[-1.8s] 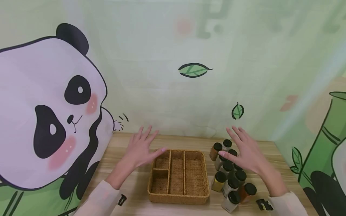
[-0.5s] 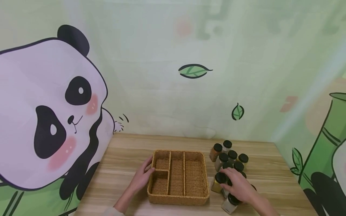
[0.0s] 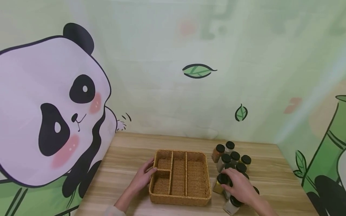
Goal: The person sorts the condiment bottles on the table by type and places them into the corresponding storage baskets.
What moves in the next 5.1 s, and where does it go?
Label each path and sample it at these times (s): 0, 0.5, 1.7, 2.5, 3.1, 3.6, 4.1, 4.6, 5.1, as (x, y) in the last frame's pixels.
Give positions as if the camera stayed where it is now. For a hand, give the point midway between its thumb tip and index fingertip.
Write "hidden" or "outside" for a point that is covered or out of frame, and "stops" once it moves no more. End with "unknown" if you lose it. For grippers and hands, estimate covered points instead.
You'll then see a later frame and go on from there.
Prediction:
yellow spice jar with black lid: (221, 183) (221, 170) (166, 154) (164, 157) stops
right hand: (215, 173) (215, 161) (164, 147) (162, 149) (181, 145) (222, 144) (238, 151) (237, 154) (237, 155)

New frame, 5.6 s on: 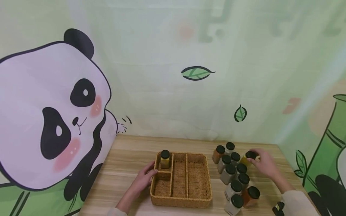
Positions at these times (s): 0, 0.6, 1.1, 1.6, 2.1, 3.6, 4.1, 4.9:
yellow spice jar with black lid: (248, 159) (237, 147) (198, 151) (173, 158) (168, 162) stops
right hand: (240, 151) (230, 138) (194, 144) (170, 150) (165, 154) (175, 160) (211, 165) (228, 195)

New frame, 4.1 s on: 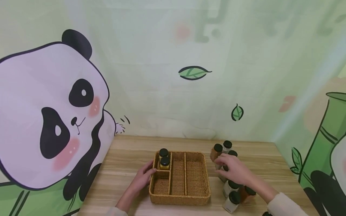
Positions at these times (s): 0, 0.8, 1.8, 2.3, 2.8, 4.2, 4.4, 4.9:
white seasoning jar with black lid: (232, 202) (232, 202) (231, 188) (211, 164) (198, 157) (195, 158) stops
right hand: (209, 163) (226, 192) (224, 176) (207, 154) (194, 148) (198, 148) (210, 153) (225, 172)

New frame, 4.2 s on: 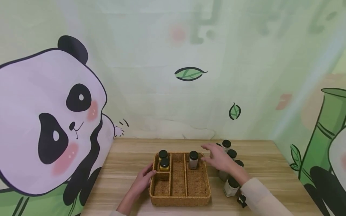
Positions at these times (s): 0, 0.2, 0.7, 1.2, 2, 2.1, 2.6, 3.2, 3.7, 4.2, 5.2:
white seasoning jar with black lid: (231, 187) (231, 187) (231, 187) (230, 187) (231, 186) (230, 183) (218, 165) (197, 164) (194, 167) stops
right hand: (197, 149) (209, 153) (224, 171) (224, 177) (224, 175) (223, 172) (213, 156) (194, 155) (190, 157) (189, 158) (208, 160)

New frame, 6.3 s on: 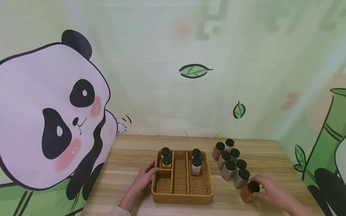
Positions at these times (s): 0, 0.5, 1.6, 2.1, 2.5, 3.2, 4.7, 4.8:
red spice jar with black lid: (250, 191) (249, 192) (205, 165) (174, 169) (167, 172) (165, 179) stops
right hand: (243, 182) (240, 183) (201, 157) (172, 159) (164, 161) (162, 167) (195, 162) (205, 161)

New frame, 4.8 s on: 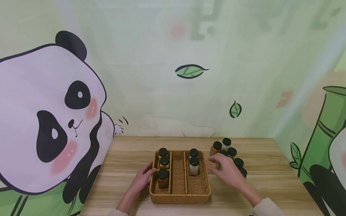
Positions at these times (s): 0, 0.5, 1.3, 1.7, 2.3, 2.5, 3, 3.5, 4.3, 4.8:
gray seasoning jar with black lid: (243, 173) (238, 177) (237, 180) (225, 168) (193, 154) (185, 153) (179, 156) stops
right hand: (203, 160) (232, 165) (231, 169) (222, 158) (190, 143) (182, 143) (176, 149) (175, 151) (199, 148) (219, 157)

